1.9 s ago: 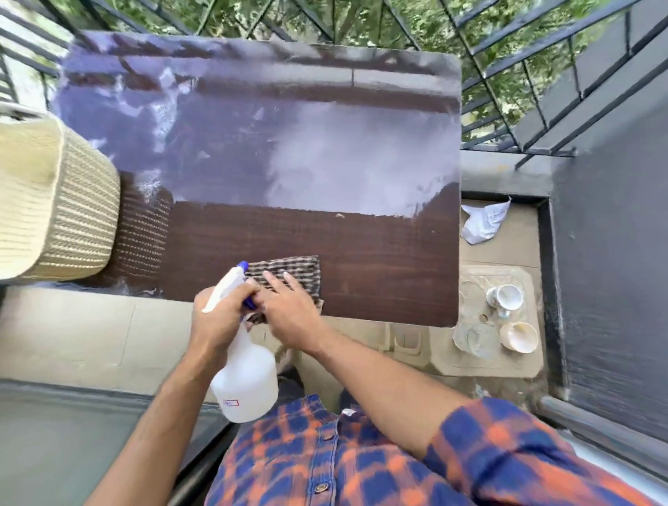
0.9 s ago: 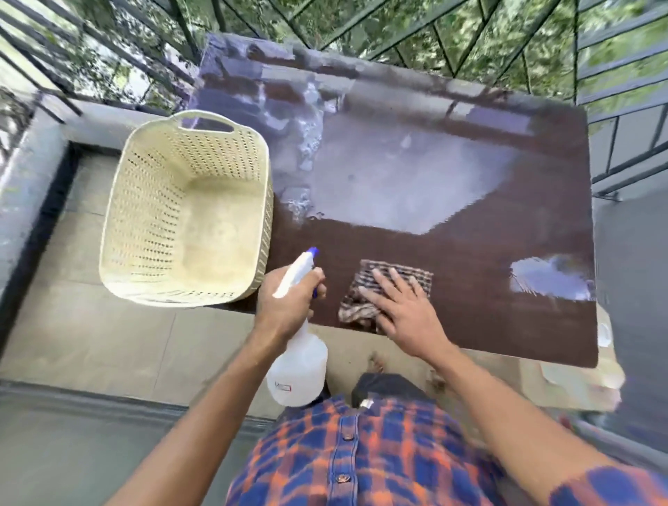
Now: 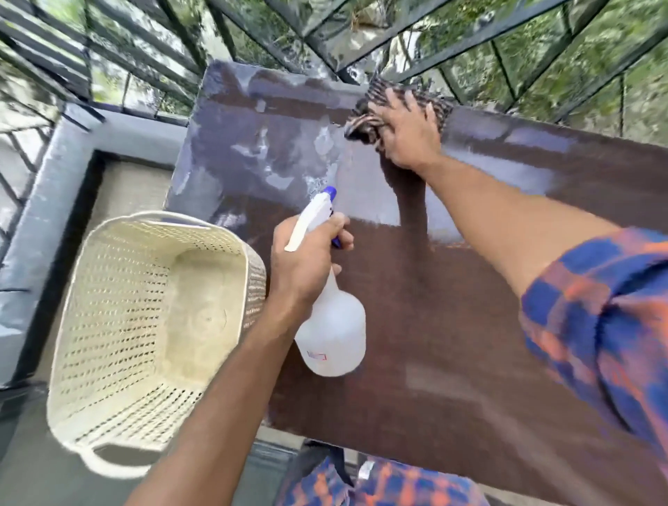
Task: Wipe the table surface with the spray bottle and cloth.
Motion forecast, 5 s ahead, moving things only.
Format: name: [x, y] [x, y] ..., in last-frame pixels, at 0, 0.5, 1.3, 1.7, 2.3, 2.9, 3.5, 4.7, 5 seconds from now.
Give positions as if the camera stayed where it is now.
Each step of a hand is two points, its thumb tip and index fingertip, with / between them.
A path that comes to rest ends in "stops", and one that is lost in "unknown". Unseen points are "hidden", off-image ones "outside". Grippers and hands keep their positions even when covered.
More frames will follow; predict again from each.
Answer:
white spray bottle with blue nozzle: [328, 300] [316, 339] [12, 476] outside [126, 303] [120, 319] [162, 303] outside outside
dark checkered cloth: [399, 113] [394, 227] [324, 483] [96, 429] [162, 380] [124, 415] [143, 424] outside [596, 499]
cream plastic basket: [157, 334] [157, 334] [157, 334] [157, 334] [157, 334] [157, 334] [180, 326] [635, 443] [610, 399]
left hand: [339, 219]/[346, 227] [341, 241]/[346, 249] [43, 289]/[28, 321] [5, 278]/[23, 278] [179, 276]/[190, 257] [61, 304]/[48, 267] [47, 367]/[84, 341] outside/[602, 437] outside
right hand: [385, 132]/[373, 109] [370, 257]/[363, 225] [352, 468]/[342, 443] [140, 406]/[102, 384] [154, 402]/[163, 371] [174, 354]/[177, 325] [259, 342]/[263, 355] outside outside/[585, 450]

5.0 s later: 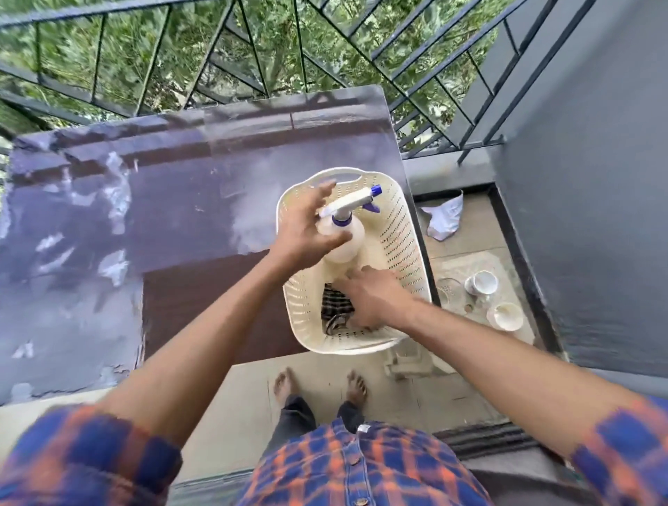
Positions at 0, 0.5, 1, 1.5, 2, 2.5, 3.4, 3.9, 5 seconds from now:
white spray bottle with blue nozzle: [342, 227] [362, 232] [294, 185] outside outside [16, 212] outside outside [13, 269]
dark checkered cloth: [340, 309] [342, 301] [350, 280] [122, 220] [16, 204] [64, 188] [66, 215] [76, 229] [99, 219]
left hand: [349, 238]/[332, 187] [391, 225]/[389, 222] [294, 119]/[302, 116] outside outside [2, 147]/[15, 150] outside outside [18, 199]/[23, 209]
right hand: [348, 320]/[340, 286] [354, 298]/[340, 283] [351, 283]/[331, 248] [126, 223]/[122, 196] [18, 208]/[36, 193] [61, 189]/[83, 171] [65, 216]/[76, 200] [83, 230]/[82, 213] [108, 237]/[94, 220]

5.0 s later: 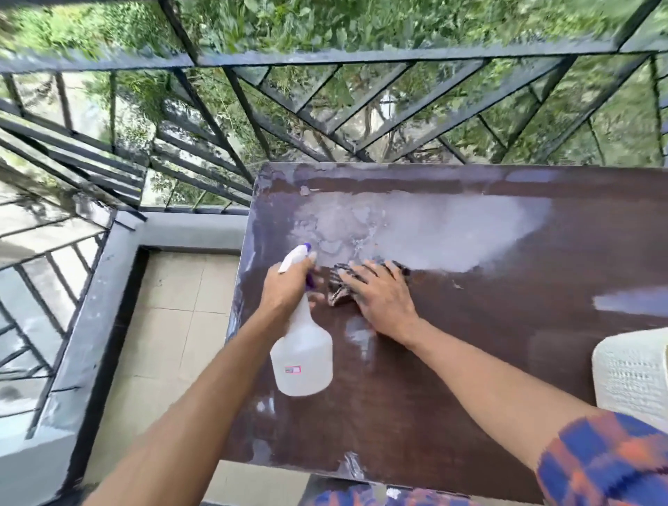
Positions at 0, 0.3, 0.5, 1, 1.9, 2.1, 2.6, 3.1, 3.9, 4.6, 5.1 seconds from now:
white spray bottle with blue nozzle: [301, 334] [271, 290] [260, 276] [228, 282] [193, 297] [194, 298] [184, 333] [198, 367] [277, 368] [324, 394] [326, 386]
dark checkered cloth: [360, 281] [396, 176] [333, 234] [283, 213] [278, 163] [249, 216] [252, 231] [302, 219] [339, 296] [376, 316] [379, 289]
left hand: [316, 258]/[317, 269] [279, 215]/[287, 233] [269, 207]/[277, 225] [231, 214]/[239, 228] [196, 235]/[204, 244] [195, 236]/[203, 244] [186, 266]/[196, 276] [202, 293]/[212, 305] [287, 290]/[296, 306] [328, 310]/[338, 326] [329, 305]/[339, 319]
right hand: [357, 298]/[344, 275] [387, 177]/[390, 156] [329, 245]/[320, 227] [282, 223]/[272, 203] [280, 165]/[274, 156] [250, 221]/[235, 216] [252, 239]/[237, 228] [303, 229]/[294, 210] [347, 312]/[327, 293] [373, 312]/[361, 313] [383, 306]/[376, 281]

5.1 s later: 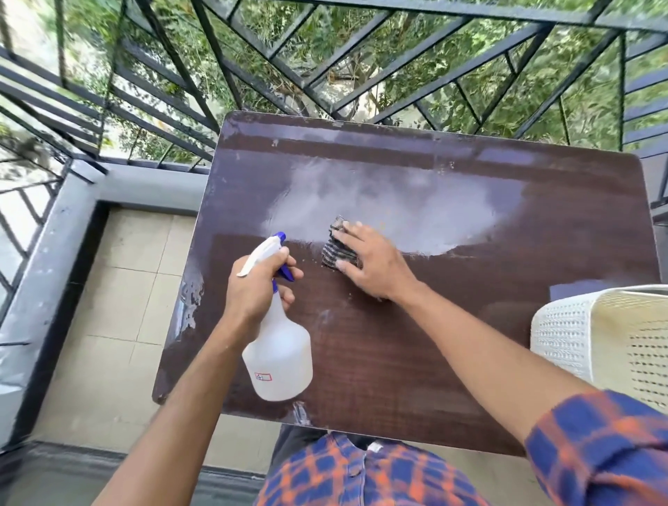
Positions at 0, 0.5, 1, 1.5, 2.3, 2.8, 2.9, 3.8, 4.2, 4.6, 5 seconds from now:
white spray bottle with blue nozzle: [276, 330] [260, 310] [254, 271] [217, 228] [150, 305] [203, 399] [222, 422] [177, 467] [116, 499] [182, 505] outside
dark checkered cloth: [341, 246] [364, 203] [382, 173] [343, 173] [265, 236] [347, 283] [365, 301] [348, 348] [303, 352] [335, 373] [346, 396]
left hand: [284, 251]/[294, 266] [268, 237]/[277, 251] [268, 204]/[274, 218] [228, 166]/[232, 177] [161, 234]/[172, 249] [224, 313]/[233, 330] [242, 333]/[249, 350] [208, 366]/[217, 381] [142, 390]/[154, 413] [231, 396]/[224, 434] [224, 416]/[215, 455]
right hand: [343, 263]/[339, 238] [360, 218]/[365, 199] [377, 183]/[388, 168] [345, 188]/[345, 172] [272, 255]/[268, 238] [357, 304]/[352, 285] [363, 306]/[361, 289] [341, 347]/[345, 329] [293, 352]/[298, 334] [329, 375]/[332, 358] [341, 396]/[345, 378]

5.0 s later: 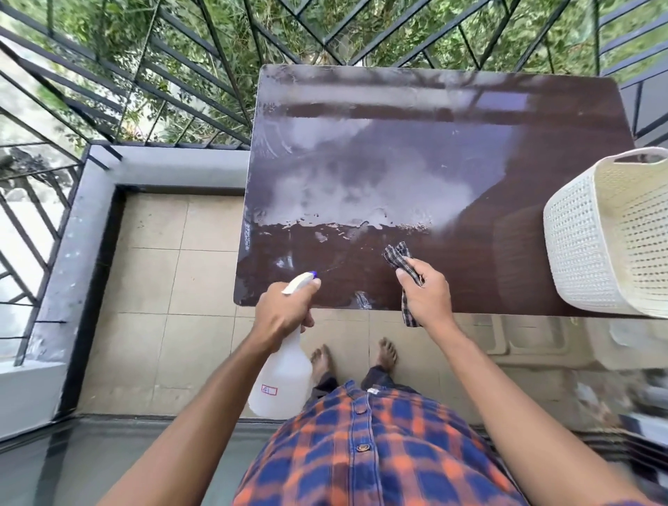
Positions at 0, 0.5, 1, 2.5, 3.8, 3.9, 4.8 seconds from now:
white spray bottle with blue nozzle: [284, 360] [225, 395] [298, 397] [317, 366] [188, 336] [182, 334] [185, 305]
dark checkered cloth: [403, 273] [363, 279] [397, 280] [359, 274] [261, 235] [252, 196] [221, 274]
left hand: [314, 281]/[311, 312] [244, 310]/[246, 336] [340, 314]/[333, 343] [304, 286]/[315, 304] [183, 259]/[196, 275] [176, 258]/[189, 271] [182, 234]/[193, 245]
right hand: [399, 272]/[400, 261] [361, 277]/[358, 265] [394, 278]/[391, 265] [377, 281]/[365, 279] [276, 239]/[265, 236] [264, 204]/[255, 192] [231, 276]/[219, 279]

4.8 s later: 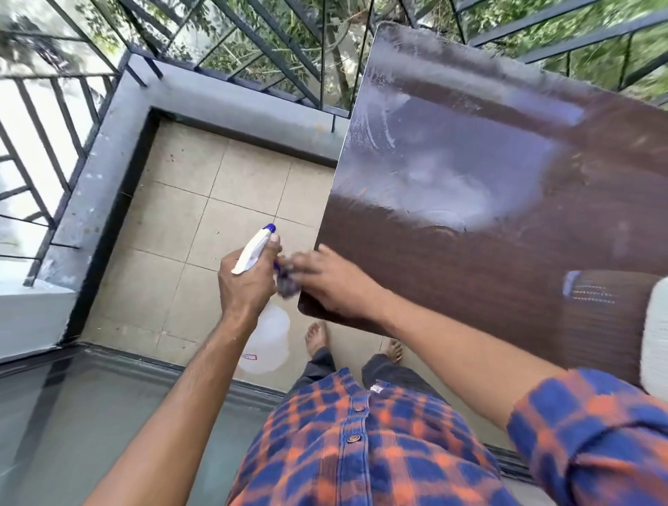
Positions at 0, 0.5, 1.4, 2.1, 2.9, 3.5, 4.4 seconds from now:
white spray bottle with blue nozzle: [263, 318] [311, 272] [350, 289] [297, 335] [284, 355] [506, 403] outside
dark checkered cloth: [292, 276] [348, 151] [386, 203] [359, 257] [299, 316] [548, 382] outside
left hand: [272, 233]/[279, 246] [320, 184]/[325, 192] [373, 208]/[372, 224] [325, 251]/[328, 266] [300, 271]/[305, 282] [531, 326]/[523, 338] outside
right hand: [304, 282]/[288, 280] [354, 159]/[343, 145] [393, 223]/[391, 202] [369, 279]/[370, 257] [326, 330]/[308, 318] [558, 387]/[542, 369] outside

